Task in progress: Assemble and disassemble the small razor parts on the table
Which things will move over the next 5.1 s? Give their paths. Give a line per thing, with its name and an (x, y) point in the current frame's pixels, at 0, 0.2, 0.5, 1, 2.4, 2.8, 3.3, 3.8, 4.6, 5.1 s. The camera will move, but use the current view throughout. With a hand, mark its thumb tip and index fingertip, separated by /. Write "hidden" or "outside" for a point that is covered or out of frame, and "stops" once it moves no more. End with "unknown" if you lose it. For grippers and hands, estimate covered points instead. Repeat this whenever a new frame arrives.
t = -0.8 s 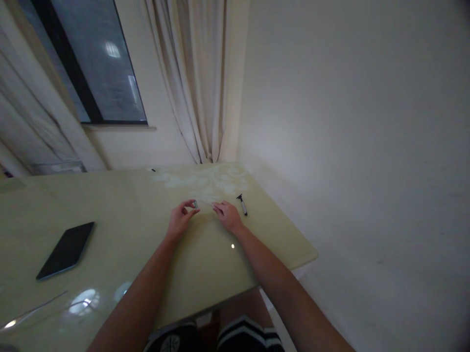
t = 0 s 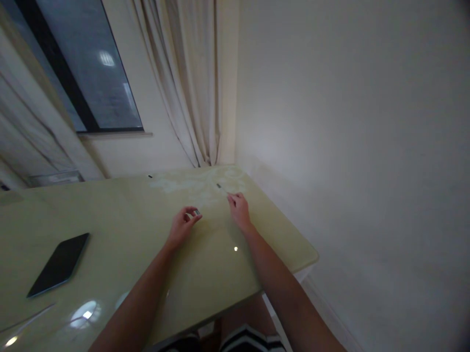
white toothbrush with dark bristles: (227, 194) (247, 195) (250, 204) hidden (253, 206) (250, 204) (200, 211) (197, 213) stops
black and silver razor handle: (241, 209) (241, 209) (241, 209) (240, 204) (187, 211) (188, 217) (188, 217) (188, 217) (211, 214) (206, 226)
small razor blade cartridge: (197, 213) (220, 212) (230, 208) (231, 210) (177, 219) (178, 217) (175, 218) stops
small razor blade cartridge: (237, 199) (237, 199) (237, 199) (237, 200) (185, 207) (185, 206) (185, 206) (185, 206) (208, 199) (195, 216)
left hand: (201, 215)/(197, 209) (221, 216)/(219, 208) (234, 210)/(231, 206) (233, 212)/(231, 207) (176, 221)/(177, 216) (177, 220)/(178, 215) (175, 220)/(175, 216) (177, 214)/(179, 222) (197, 218)/(198, 224) (194, 222)/(198, 212)
right hand: (229, 197)/(225, 195) (248, 198)/(245, 199) (252, 204)/(248, 206) (243, 199)/(240, 195) (190, 214)/(188, 210) (243, 202)/(243, 197) (204, 214)/(202, 209) (225, 205)/(228, 208) (205, 205)/(203, 213) (199, 219)/(206, 229)

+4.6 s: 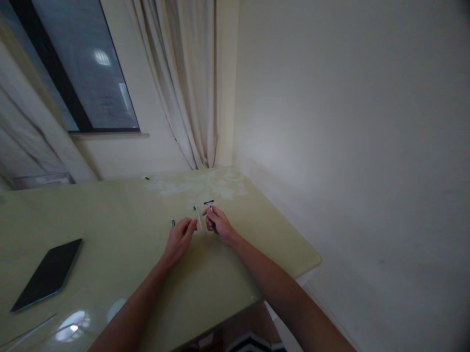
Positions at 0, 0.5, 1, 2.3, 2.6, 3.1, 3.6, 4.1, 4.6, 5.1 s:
black and silver razor handle: (212, 218) (207, 230) (232, 206) (213, 218) (211, 217) (213, 220) (211, 226) (210, 225) (209, 221) (209, 222)
small razor blade cartridge: (173, 223) (173, 223) (173, 223) (188, 218) (201, 222) (200, 222) (200, 225) (200, 224) (197, 220) (196, 221)
small razor blade cartridge: (209, 202) (196, 220) (212, 219) (235, 211) stops
left hand: (197, 222)/(198, 228) (195, 226)/(198, 216) (211, 224)/(212, 213) (190, 221)/(188, 214) (204, 225)/(203, 216) (201, 219)/(204, 224) (203, 226)/(206, 226) (202, 226)/(205, 221) (199, 227)/(200, 215) (199, 227)/(199, 214)
right hand: (206, 209)/(204, 216) (200, 223)/(207, 234) (232, 194)/(230, 206) (203, 219)/(205, 226) (204, 221)/(202, 226) (205, 225)/(205, 224) (206, 230)/(202, 226) (205, 230)/(202, 222) (203, 224)/(200, 225) (202, 225)/(198, 224)

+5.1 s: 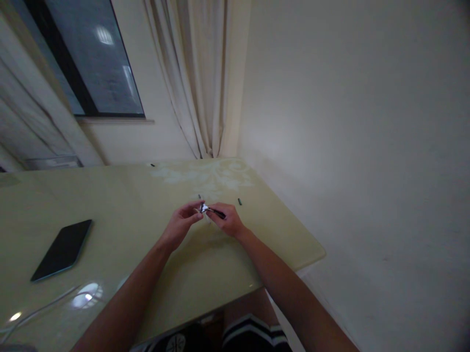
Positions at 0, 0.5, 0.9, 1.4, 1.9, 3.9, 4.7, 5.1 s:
white toothbrush with dark bristles: (201, 201) (201, 201) (201, 201) (201, 201) (201, 201) (259, 183) (240, 191) (221, 199)
black and silver razor handle: (214, 210) (214, 212) (212, 209) (213, 210) (213, 208) hidden (250, 203) (250, 203)
small razor blade cartridge: (201, 208) (202, 210) (202, 206) (202, 207) (200, 206) hidden (246, 193) (246, 193)
small razor blade cartridge: (240, 201) (240, 201) (240, 201) (240, 201) (240, 201) (231, 204) (221, 210) (211, 210)
left hand: (204, 214)/(204, 203) (206, 217)/(205, 205) (204, 212)/(203, 203) (204, 213)/(202, 204) (202, 209)/(200, 204) (235, 205)/(235, 204) (223, 214)/(220, 209) (213, 213)/(209, 207)
right hand: (207, 213)/(203, 212) (206, 215)/(202, 214) (205, 211)/(201, 213) (206, 211)/(204, 212) (206, 212)/(204, 212) (255, 183)/(243, 189) (226, 195)/(224, 203) (213, 209)/(214, 213)

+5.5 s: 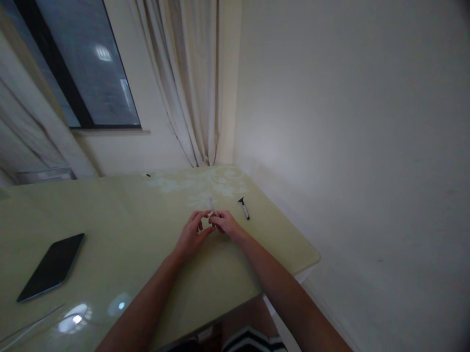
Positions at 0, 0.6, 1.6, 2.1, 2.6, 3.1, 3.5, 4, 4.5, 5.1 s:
small razor blade cartridge: (210, 220) (199, 212) (198, 211) stops
left hand: (212, 226)/(212, 216) (199, 217)/(198, 207) (201, 215)/(199, 206) (201, 216)/(200, 207) (200, 216)/(198, 207) stops
right hand: (208, 220)/(209, 223) (214, 214)/(210, 209) (220, 212)/(211, 201) (219, 211)/(209, 202) (217, 212)/(207, 204) (216, 213)/(206, 204) (217, 212)/(207, 203) (216, 213)/(206, 205) (212, 213)/(206, 206) (209, 215)/(205, 209)

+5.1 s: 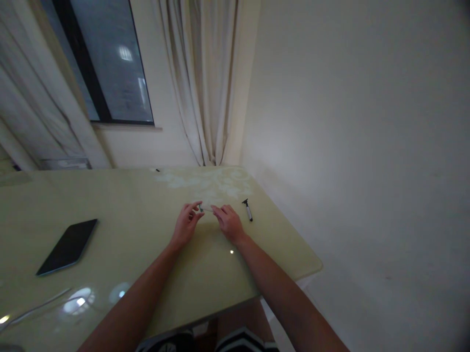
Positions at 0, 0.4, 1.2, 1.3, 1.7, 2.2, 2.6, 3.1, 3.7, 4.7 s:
white toothbrush with dark bristles: (211, 210) (213, 206) (213, 207) (210, 214) (212, 209) (210, 213) (212, 210) (212, 212) (211, 214) (259, 203)
small razor blade cartridge: (200, 207) (199, 207) (200, 208) (200, 209) (201, 208) (199, 206) (198, 208) (199, 208) (200, 210) (232, 207)
left hand: (202, 211)/(202, 203) (202, 212)/(202, 203) (202, 213)/(203, 204) (202, 213)/(203, 204) (202, 213)/(203, 204) (200, 211)/(200, 202) (200, 212)/(201, 203) (201, 213)/(201, 203) (202, 213)/(202, 205) (235, 211)/(234, 205)
right hand: (213, 213)/(209, 206) (214, 212)/(210, 205) (213, 213)/(210, 205) (212, 213)/(209, 206) (212, 213)/(209, 205) (213, 213)/(209, 206) (213, 213)/(209, 207) (212, 213)/(209, 207) (212, 213)/(209, 207) (257, 208)/(254, 208)

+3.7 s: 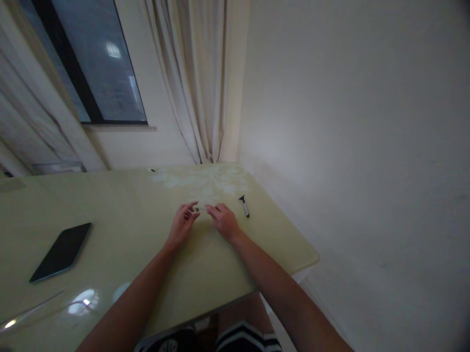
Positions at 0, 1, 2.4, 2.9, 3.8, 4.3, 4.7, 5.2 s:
white toothbrush with dark bristles: (206, 212) (256, 199) (255, 200) (255, 200) (255, 200) (253, 203) (201, 207) (198, 205)
black and silver razor handle: (245, 207) (245, 207) (243, 206) (243, 205) (192, 209) stops
small razor blade cartridge: (242, 198) (242, 198) (239, 196) (239, 196) (188, 201) stops
small razor blade cartridge: (197, 208) (231, 204) (228, 206) (230, 207) (178, 217) (174, 214) stops
left hand: (199, 212)/(198, 203) (232, 208)/(232, 202) (229, 211)/(232, 205) (233, 212)/(231, 208) (180, 219)/(179, 216) (176, 216)/(177, 213) (175, 217)/(174, 213) (195, 215)/(187, 224)
right hand: (209, 211)/(206, 205) (255, 204)/(252, 204) (246, 201)/(248, 205) (245, 202)/(246, 205) (192, 210)/(195, 212) (255, 202)/(257, 200) (211, 210)/(208, 208) (216, 207)/(217, 209)

